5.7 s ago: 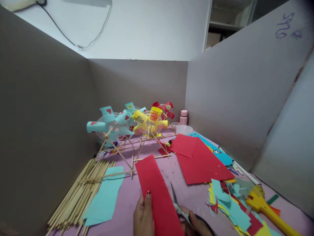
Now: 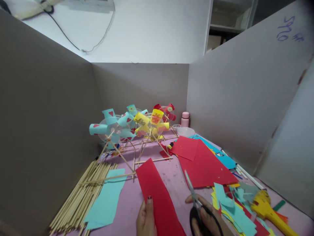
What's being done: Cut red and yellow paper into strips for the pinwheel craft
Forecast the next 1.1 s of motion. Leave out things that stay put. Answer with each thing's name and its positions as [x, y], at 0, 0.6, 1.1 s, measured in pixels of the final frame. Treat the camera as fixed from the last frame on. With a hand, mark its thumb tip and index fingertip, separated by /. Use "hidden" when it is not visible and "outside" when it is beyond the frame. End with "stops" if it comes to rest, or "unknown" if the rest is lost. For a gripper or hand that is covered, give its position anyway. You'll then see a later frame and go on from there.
long red paper strip: [159, 199] [181, 208] [155, 188]
black-handled scissors: [196, 203] [198, 197] [198, 198]
left hand: [156, 195]/[156, 196] [163, 199]/[164, 194] [158, 194]/[159, 193]
right hand: [197, 204]/[186, 201] [192, 203]/[192, 194] [190, 199]/[189, 195]

